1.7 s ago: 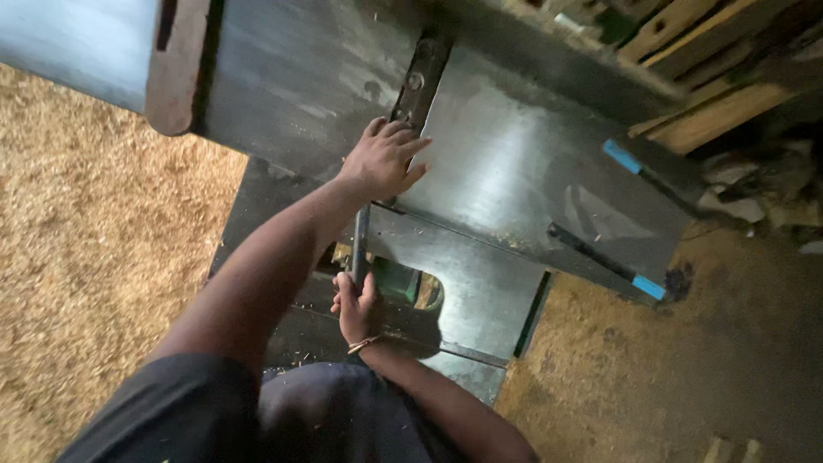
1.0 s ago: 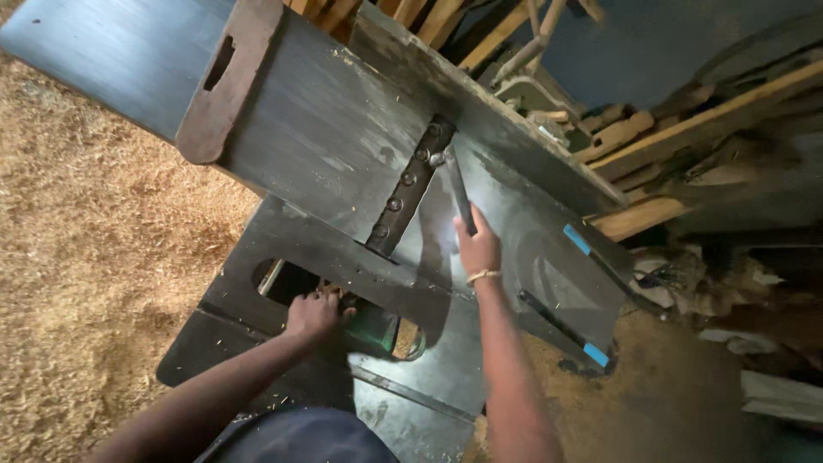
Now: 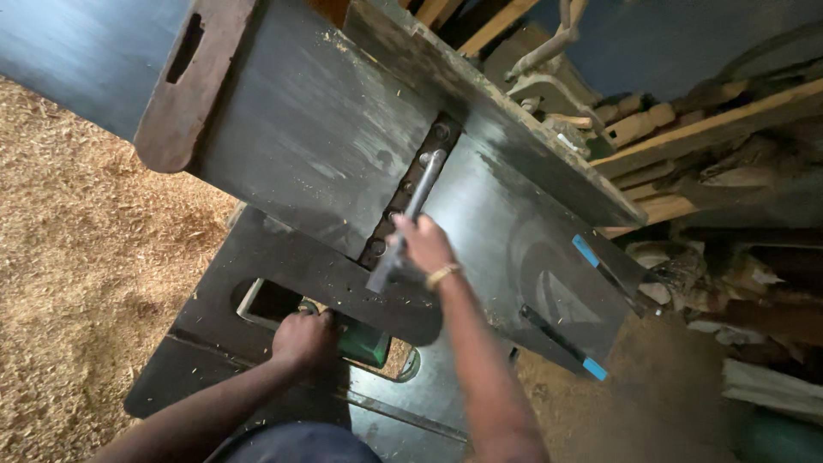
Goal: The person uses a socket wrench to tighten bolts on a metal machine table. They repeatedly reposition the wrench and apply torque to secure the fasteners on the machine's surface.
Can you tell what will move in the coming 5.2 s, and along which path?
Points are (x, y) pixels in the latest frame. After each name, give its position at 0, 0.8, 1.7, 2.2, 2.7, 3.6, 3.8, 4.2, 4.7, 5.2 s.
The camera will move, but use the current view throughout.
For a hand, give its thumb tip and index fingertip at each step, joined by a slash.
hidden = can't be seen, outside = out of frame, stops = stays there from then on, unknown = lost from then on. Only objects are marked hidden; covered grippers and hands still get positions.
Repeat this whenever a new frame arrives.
L-shaped metal socket wrench: (411, 216) (431, 162) (475, 184) (395, 211) (356, 148) (473, 182) (477, 181) (482, 168) (471, 178) (461, 190)
right hand: (398, 218)/(400, 230) (407, 169)/(412, 166) (471, 196)/(474, 169) (400, 189)/(403, 206) (381, 133)/(374, 137) (468, 188)/(479, 174) (470, 185)/(480, 168) (481, 175)/(479, 154) (465, 189)/(471, 168) (456, 205)/(468, 184)

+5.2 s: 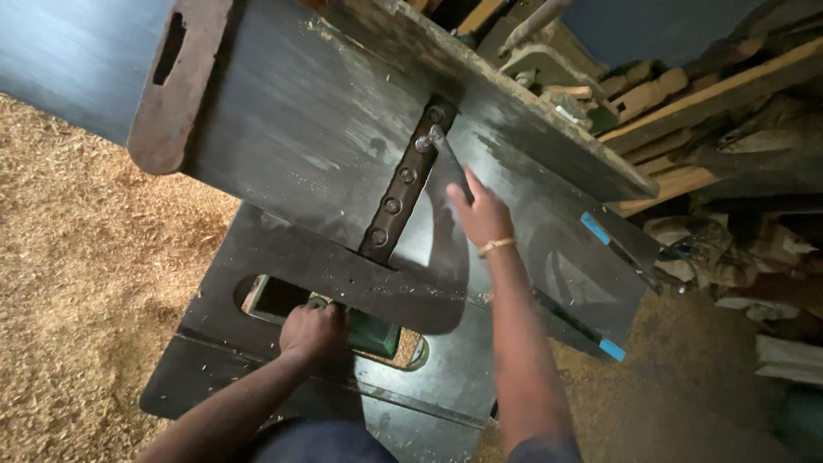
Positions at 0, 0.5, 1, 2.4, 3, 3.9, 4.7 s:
L-shaped metal socket wrench: (457, 174) (450, 186) (439, 188) (411, 203) (479, 205) (462, 203) (361, 230)
left hand: (346, 318)/(333, 322) (350, 320)/(333, 324) (353, 324)/(330, 323) (369, 281)/(367, 294) (346, 328)/(327, 325) (353, 326)/(332, 335) (352, 324)/(331, 331)
right hand: (452, 190)/(464, 168) (464, 234)/(471, 235) (447, 229)/(458, 246) (395, 242)/(406, 253) (463, 234)/(465, 233) (462, 220)/(475, 199) (375, 213)/(372, 220)

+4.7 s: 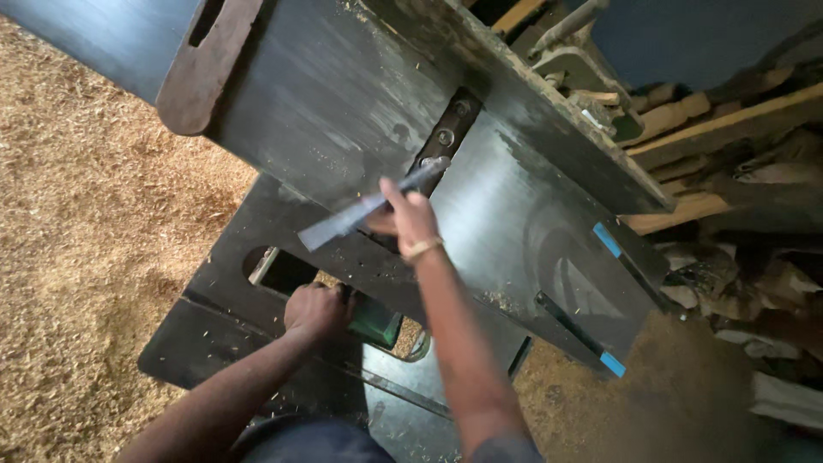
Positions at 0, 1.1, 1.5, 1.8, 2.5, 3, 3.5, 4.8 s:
L-shaped metal socket wrench: (373, 203) (489, 198) (480, 179) (473, 166) (446, 218) (422, 218) (411, 205) (465, 219)
right hand: (388, 187)/(384, 196) (466, 194)/(477, 171) (479, 188)/(476, 166) (477, 176)/(471, 156) (432, 229)/(438, 213) (406, 248)/(408, 234) (387, 238)/(392, 226) (467, 240)/(476, 218)

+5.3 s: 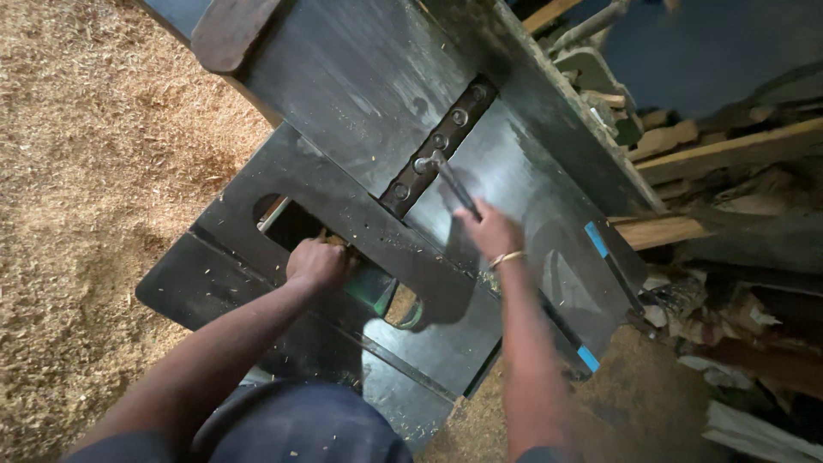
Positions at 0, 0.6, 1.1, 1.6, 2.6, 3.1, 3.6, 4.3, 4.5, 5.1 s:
L-shaped metal socket wrench: (462, 193) (415, 73) (436, 172) (468, 190) (447, 217) (435, 209) (435, 216) (429, 219) (414, 218) (485, 249)
left hand: (355, 260)/(335, 265) (357, 261)/(339, 263) (356, 260)/(337, 267) (357, 266)/(337, 270) (356, 261)/(336, 267) (355, 261)/(333, 264) (451, 251)/(480, 262) (435, 257)/(448, 278) (423, 259)/(436, 276) (344, 273)/(323, 255)
right hand: (458, 210)/(468, 203) (433, 83)/(413, 78) (424, 197)/(433, 187) (473, 205)/(475, 185) (457, 249)/(458, 269) (438, 249)/(446, 263) (435, 254)/(449, 272) (424, 248)/(443, 262) (410, 255)/(424, 271) (457, 277)/(458, 280)

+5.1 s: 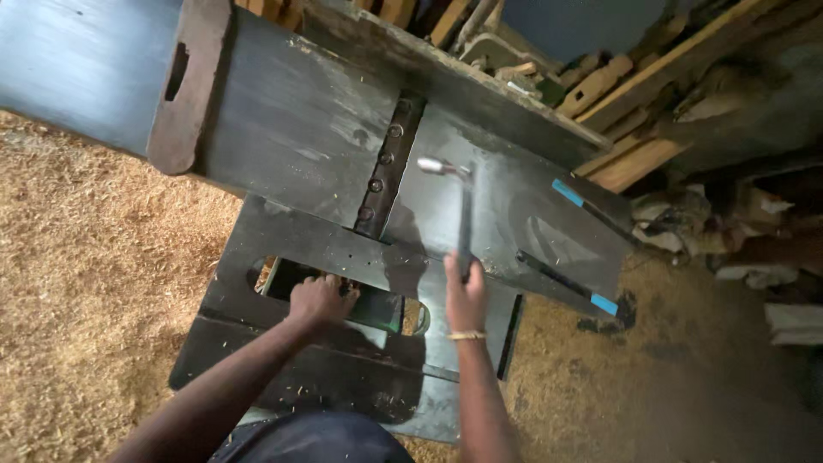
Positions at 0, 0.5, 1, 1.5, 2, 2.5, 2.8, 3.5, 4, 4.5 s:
L-shaped metal socket wrench: (465, 225) (466, 329) (464, 322) (461, 308) (469, 300) (464, 184) (458, 128) (449, 126) (439, 134) (436, 139)
left hand: (354, 294)/(332, 286) (370, 297)/(364, 302) (370, 298)/(362, 299) (364, 299)/(360, 295) (363, 299)/(360, 296) (353, 301)/(345, 303) (352, 300)/(345, 303) (358, 295)/(345, 304) (367, 293)/(352, 296) (427, 150)/(473, 162)
right hand: (449, 259)/(454, 261) (450, 354)/(445, 362) (447, 341)/(443, 353) (445, 329)/(439, 341) (449, 322)/(447, 333) (466, 211)/(478, 205) (463, 151)/(475, 142) (456, 151)/(470, 142) (448, 162)/(454, 175) (442, 166)/(459, 178)

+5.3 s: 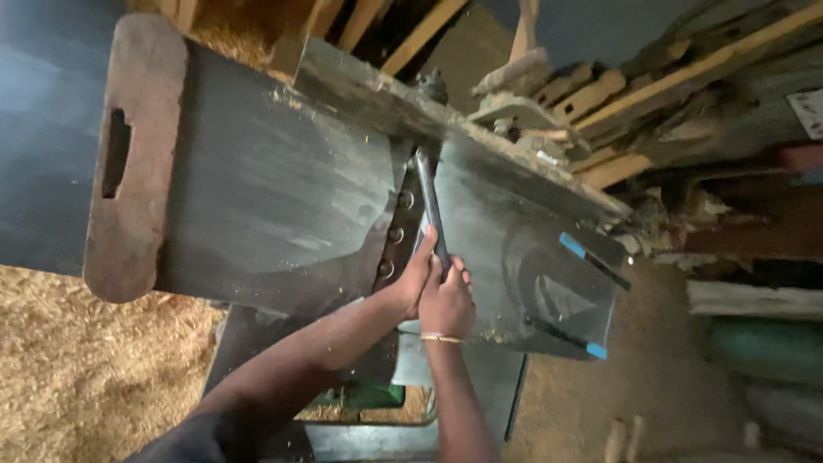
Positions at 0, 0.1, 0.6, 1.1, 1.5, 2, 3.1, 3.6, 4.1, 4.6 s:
L-shaped metal socket wrench: (432, 212) (430, 207) (462, 202) (459, 212) (466, 223) (481, 229) (490, 233) (490, 235) (493, 223) (487, 234)
left hand: (433, 228)/(463, 268) (426, 238)/(453, 262) (377, 398)/(385, 388) (388, 409)/(394, 396) (455, 218)/(443, 206) (479, 188)/(465, 170) (488, 212)/(447, 210) (475, 220)/(437, 229) (466, 206)/(435, 211) (465, 211)/(432, 230)
right hand: (438, 259)/(452, 257) (435, 258)/(441, 266) (467, 228)/(479, 208) (470, 230)/(473, 206) (462, 232)/(466, 208) (485, 245)/(511, 244) (482, 249)/(511, 239) (487, 252)/(517, 236) (575, 220)/(563, 210) (564, 224)/(550, 215)

